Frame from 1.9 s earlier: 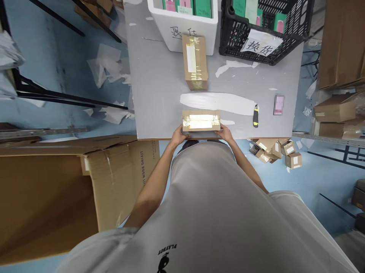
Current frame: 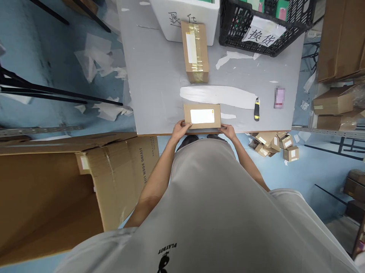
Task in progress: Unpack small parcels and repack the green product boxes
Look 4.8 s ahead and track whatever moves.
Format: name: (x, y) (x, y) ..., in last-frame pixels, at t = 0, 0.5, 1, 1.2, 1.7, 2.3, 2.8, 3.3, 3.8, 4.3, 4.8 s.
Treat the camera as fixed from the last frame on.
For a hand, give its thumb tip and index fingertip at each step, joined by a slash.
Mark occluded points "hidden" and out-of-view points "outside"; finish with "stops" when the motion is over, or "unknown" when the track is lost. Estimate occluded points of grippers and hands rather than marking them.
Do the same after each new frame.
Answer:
left hand: (191, 124)/(187, 120) (191, 124)/(188, 120) (194, 123)/(190, 122) (193, 122)/(190, 121) (190, 120)/(188, 119) (189, 130)/(188, 121) (185, 116)/(187, 117) (183, 122)/(185, 121) (184, 123)/(185, 122) (180, 115)/(181, 119) (187, 127)/(185, 119)
right hand: (219, 129)/(216, 126) (219, 129)/(217, 126) (219, 127)/(217, 125) (221, 120)/(220, 121) (220, 115)/(220, 118) (219, 127)/(217, 121) (217, 116)/(218, 125) (220, 125)/(218, 126) (217, 121)/(218, 125) (220, 113)/(218, 119) (214, 126)/(215, 120)

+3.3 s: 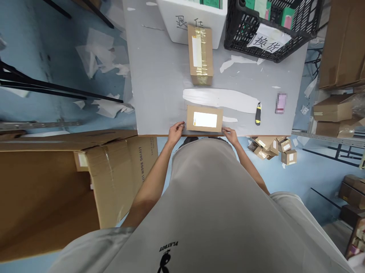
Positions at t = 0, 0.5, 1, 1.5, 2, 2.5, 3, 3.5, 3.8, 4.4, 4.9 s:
left hand: (185, 124)/(186, 122) (186, 125)/(186, 124) (182, 117)/(183, 121) (188, 129)/(187, 121) (187, 124)/(187, 124) (186, 133)/(188, 128) (183, 121)/(182, 124) (185, 119)/(184, 122) (194, 119)/(191, 118) (199, 121)/(194, 122) (193, 116)/(192, 120)
right hand: (221, 128)/(219, 129) (219, 124)/(219, 128) (222, 117)/(220, 122) (215, 128)/(216, 123) (216, 119)/(217, 124) (218, 132)/(217, 130) (216, 117)/(220, 124) (218, 118)/(220, 124) (233, 118)/(232, 120) (214, 119)/(216, 123) (215, 118)/(216, 121)

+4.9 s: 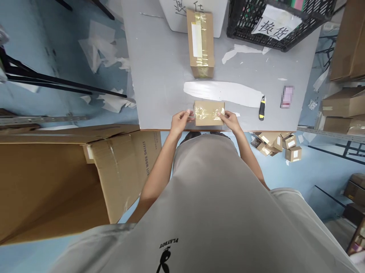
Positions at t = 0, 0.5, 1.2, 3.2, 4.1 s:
small taped cardboard parcel: (209, 113) (221, 116) (201, 114) (182, 109) (200, 110)
left hand: (193, 110)/(192, 114) (207, 112)/(203, 114) (185, 113)/(183, 112) (167, 105)/(166, 106) (184, 122)/(184, 119)
right hand: (215, 112)/(217, 116) (235, 112)/(238, 108) (213, 111)/(215, 110) (171, 127)/(165, 114) (210, 120)/(213, 121)

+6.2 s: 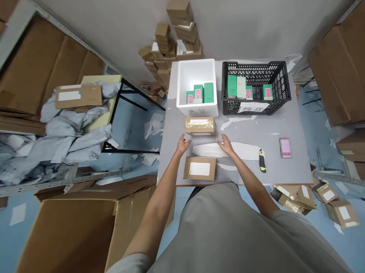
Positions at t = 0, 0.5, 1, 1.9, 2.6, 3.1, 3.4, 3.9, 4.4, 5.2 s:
small taped cardboard parcel: (200, 168) (200, 168) (204, 168) (210, 167) (210, 167) (210, 168) (210, 168) (208, 168) stops
black and yellow utility knife: (262, 161) (263, 157) (225, 168) (222, 175) (191, 179) (191, 177) (191, 176) (190, 175) (207, 174) (227, 169)
left hand: (195, 138)/(188, 133) (184, 162)/(186, 164) unknown
right hand: (216, 140)/(219, 135) (260, 161)/(265, 157) (226, 158)/(225, 160) (230, 164)/(229, 166) (194, 176)/(206, 174) (195, 176)/(206, 173) (195, 175)/(206, 173) (193, 174)/(205, 170) (206, 174)/(215, 171) (224, 171)/(228, 168)

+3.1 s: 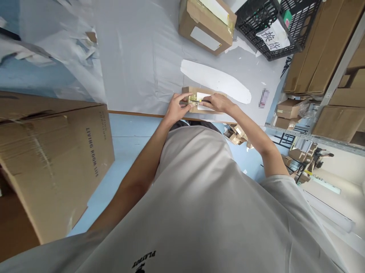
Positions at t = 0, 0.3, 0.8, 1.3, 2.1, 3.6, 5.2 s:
small taped cardboard parcel: (202, 101) (202, 101) (200, 100) (200, 101) (196, 101) (206, 98) (212, 101)
black and yellow utility knife: (206, 102) (206, 100) (201, 99) (218, 103) (230, 104) (235, 100) (213, 109)
left hand: (195, 105)/(192, 94) (195, 105)/(192, 94) (194, 104)/(190, 93) (193, 103)/(186, 93) (183, 88)/(175, 94) unknown
right hand: (197, 103)/(204, 105) (197, 103)/(203, 104) (190, 101)/(201, 101) (205, 106)/(211, 105) (220, 107)/(219, 106) (222, 97)/(222, 103) (202, 116)/(203, 104)

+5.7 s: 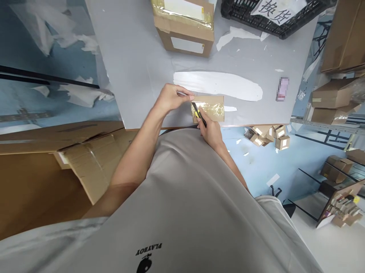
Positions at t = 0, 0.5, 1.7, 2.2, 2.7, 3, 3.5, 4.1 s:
black and yellow utility knife: (199, 114) (198, 114) (196, 110) (195, 118) (201, 123) (204, 126) (224, 121) (226, 113)
left hand: (198, 99)/(192, 96) (199, 99)/(194, 96) (195, 102)/(195, 100) (193, 102)/(194, 100) (193, 103)/(193, 101) (195, 103)/(196, 100) (221, 123)/(224, 113) (223, 125)/(224, 113)
right hand: (193, 119)/(197, 106) (193, 121)/(197, 104) (201, 121)/(200, 109) (202, 130)/(198, 117) unknown

